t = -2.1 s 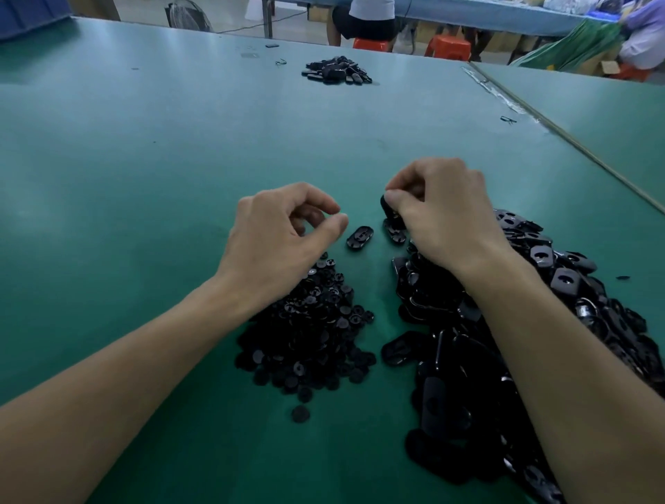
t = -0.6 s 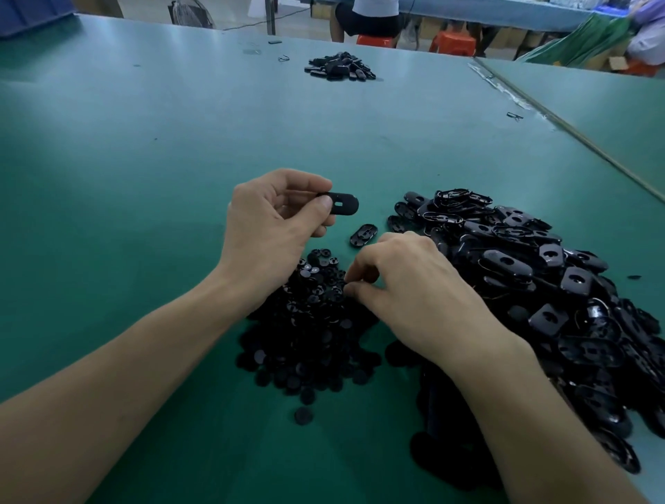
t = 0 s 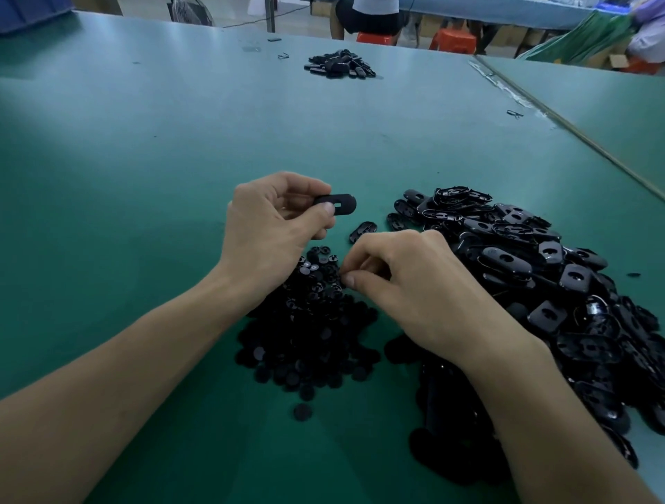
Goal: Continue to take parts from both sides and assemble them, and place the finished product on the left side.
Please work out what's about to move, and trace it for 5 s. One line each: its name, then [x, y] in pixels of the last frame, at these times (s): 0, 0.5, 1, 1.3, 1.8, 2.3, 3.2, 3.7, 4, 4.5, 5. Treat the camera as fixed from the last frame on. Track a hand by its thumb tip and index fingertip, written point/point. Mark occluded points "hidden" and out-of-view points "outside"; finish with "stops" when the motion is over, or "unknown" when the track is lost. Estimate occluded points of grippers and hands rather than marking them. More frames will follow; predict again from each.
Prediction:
black oval plastic casing: [336, 205] [338, 206] [358, 216] [367, 218] [370, 217] [363, 218] [368, 222] [370, 233] [371, 233] [376, 238] [295, 182]
left hand: [330, 206]/[328, 192] [332, 210]/[331, 195] [351, 223]/[352, 208] [364, 231]/[364, 211] [368, 233]/[371, 213] [363, 229]/[366, 213] [365, 231]/[366, 216] [368, 241]/[372, 227] [376, 240]/[374, 227] [375, 248]/[372, 234] [289, 183]/[289, 173]
right hand: [343, 274]/[341, 278] [337, 276]/[338, 282] [374, 225]/[365, 217] [381, 214]/[378, 210] [377, 221]/[380, 217] [370, 223]/[366, 212] [373, 229]/[373, 203] [381, 237]/[381, 239] [381, 238]/[384, 238] [381, 242]/[387, 242] [394, 209]/[373, 187]

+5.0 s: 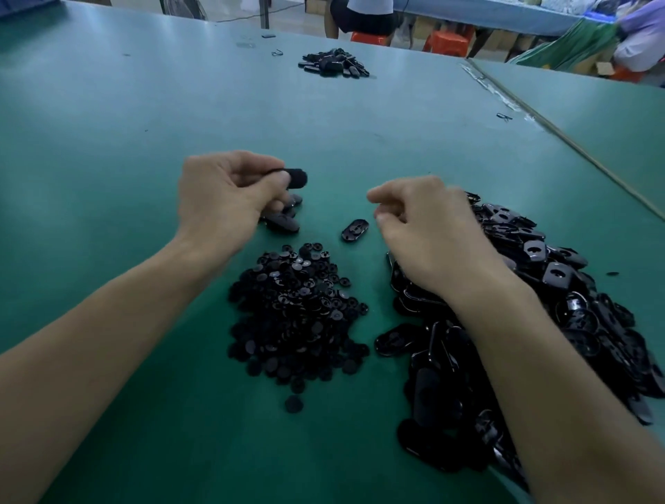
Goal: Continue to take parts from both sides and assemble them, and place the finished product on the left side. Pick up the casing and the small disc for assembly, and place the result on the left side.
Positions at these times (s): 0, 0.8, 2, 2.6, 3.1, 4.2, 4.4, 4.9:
black oval plastic casing: [288, 179] [273, 197] hidden hidden hidden hidden hidden hidden
black oval plastic casing: [354, 231] [355, 220] [318, 197] [339, 201] [353, 216] [363, 214] stops
small black disc: hidden hidden hidden [367, 232] [366, 216] [367, 216] [364, 220] [363, 225]
left hand: [282, 179]/[282, 169] [269, 180]/[271, 176] [329, 213]/[321, 171] [348, 225]/[348, 195] [354, 238]/[372, 195] [361, 237]/[374, 204] [362, 236]/[368, 204] [366, 237]/[371, 209]
right hand: [386, 207]/[365, 185] [360, 214]/[356, 210] [337, 271]/[340, 274] [370, 232]/[355, 222] [365, 221]/[364, 212] [364, 221]/[369, 218] [362, 225]/[363, 219] [369, 229]/[358, 215]

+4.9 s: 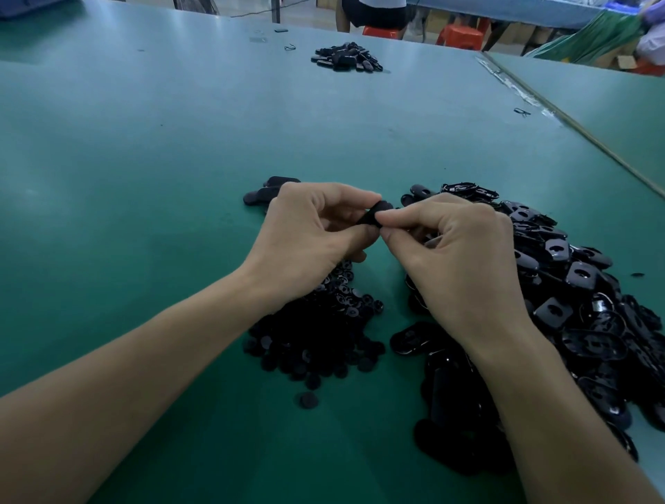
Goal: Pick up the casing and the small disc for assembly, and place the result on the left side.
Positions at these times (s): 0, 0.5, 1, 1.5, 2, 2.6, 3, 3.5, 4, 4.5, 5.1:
left hand: [380, 232]/[387, 204] [378, 233]/[385, 207] [379, 229]/[378, 197] [371, 222]/[372, 204] [377, 226]/[382, 208] [375, 223]/[383, 209] [373, 219]/[377, 202] [378, 223]/[373, 201] [376, 234]/[377, 214] [379, 228]/[378, 217] [373, 224]/[377, 214]
right hand: [384, 224]/[373, 210] [388, 222]/[384, 201] [390, 221]/[386, 211] [384, 218]/[382, 208] [386, 215]/[385, 207] [381, 218]/[379, 206] [373, 224]/[381, 208] [386, 228]/[383, 219] [389, 226]/[387, 222] [392, 225]/[388, 215] [383, 223]/[378, 213]

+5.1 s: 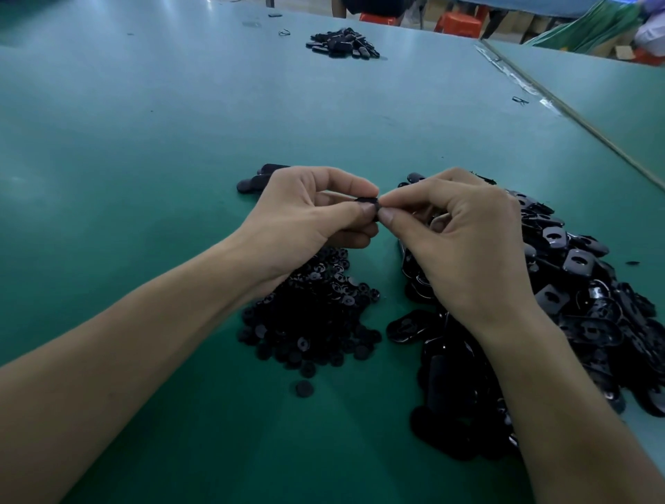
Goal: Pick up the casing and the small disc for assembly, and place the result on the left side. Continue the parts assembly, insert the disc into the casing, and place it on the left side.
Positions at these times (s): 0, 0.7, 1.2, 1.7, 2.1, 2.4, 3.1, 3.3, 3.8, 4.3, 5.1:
black oval plastic casing: [368, 205] [374, 204] [377, 213] [375, 218] [306, 171] [289, 177] hidden hidden hidden hidden hidden
black oval plastic casing: [410, 326] [410, 326] [410, 326] [410, 326] [410, 326] [406, 324] [372, 197] [378, 194] [380, 195] [362, 195] [357, 195]
left hand: [370, 211]/[373, 201] [370, 213]/[373, 197] [376, 224]/[380, 207] [377, 226]/[376, 213] [306, 170]/[305, 158] [291, 161]/[284, 161] [356, 168]/[360, 185] [375, 202]/[378, 192] [362, 188]/[372, 179] [349, 189]/[354, 178] [350, 203]/[355, 186]
right hand: [380, 210]/[375, 199] [380, 213]/[385, 200] [386, 219]/[389, 216] [386, 223]/[388, 220] [378, 278]/[387, 273] [379, 354]/[381, 305] [382, 185]/[378, 171] [390, 193]/[393, 187] [388, 194]/[395, 189] [356, 252]/[366, 252] [354, 268]/[351, 278]

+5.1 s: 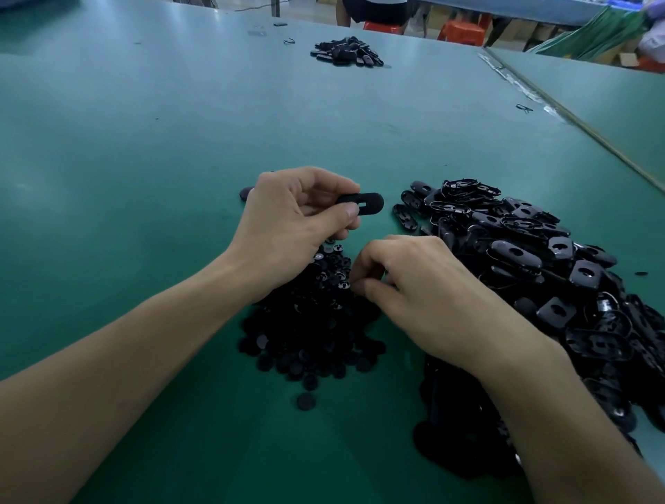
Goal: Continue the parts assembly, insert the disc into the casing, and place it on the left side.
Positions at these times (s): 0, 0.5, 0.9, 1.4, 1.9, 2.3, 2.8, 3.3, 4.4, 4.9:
black oval plastic casing: [361, 204] [367, 214] [378, 222] [382, 216] [384, 214] [376, 220] [375, 219] [377, 228] [284, 179] [288, 191]
left hand: [353, 212]/[358, 195] [364, 222]/[369, 202] [375, 232]/[382, 212] [381, 227]/[388, 203] [384, 231]/[390, 206] [377, 233]/[389, 213] [372, 223]/[380, 213] [381, 238]/[383, 224] [283, 164]/[274, 158] [281, 172]/[275, 176]
right hand: [357, 277]/[354, 287] [384, 222]/[380, 231] [395, 217]/[382, 212] [388, 221]/[390, 221] [393, 218]/[397, 216] [384, 224]/[383, 220] [384, 225]/[383, 210] [384, 234]/[385, 232] [410, 194]/[403, 175] [418, 200]/[411, 185]

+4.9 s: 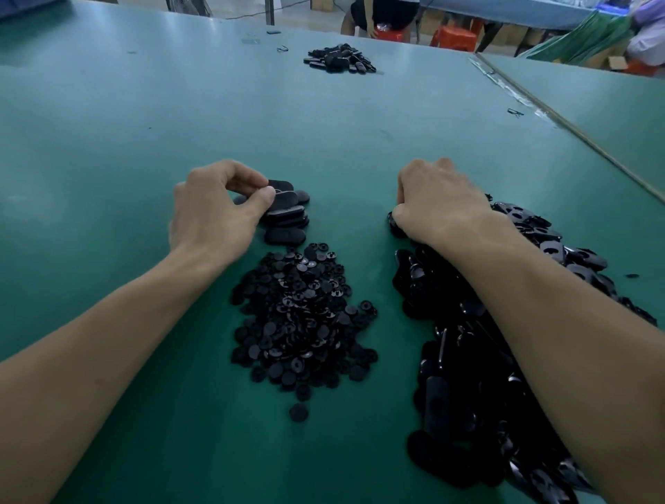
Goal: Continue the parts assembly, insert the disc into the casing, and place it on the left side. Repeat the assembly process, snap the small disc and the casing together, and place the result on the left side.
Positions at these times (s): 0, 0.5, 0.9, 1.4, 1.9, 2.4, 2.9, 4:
black oval plastic casing: hidden [370, 193] [364, 210] [363, 209] [351, 194] [339, 188] [351, 199] [371, 221]
small black disc: hidden hidden hidden hidden [365, 308] [363, 302] hidden [380, 221]
left hand: [273, 181]/[267, 185] [338, 183]/[340, 181] [355, 211]/[355, 195] [360, 197]/[356, 181] [368, 204]/[356, 206] [351, 203]/[333, 173] [351, 209]/[353, 176] [366, 233]/[366, 218]
right hand: [410, 207]/[403, 192] [388, 192]/[374, 180] [379, 210]/[367, 198] [369, 212]/[374, 218] [375, 221]/[372, 217] [347, 296]/[360, 296] [365, 247]/[369, 259] [381, 225]/[383, 221]

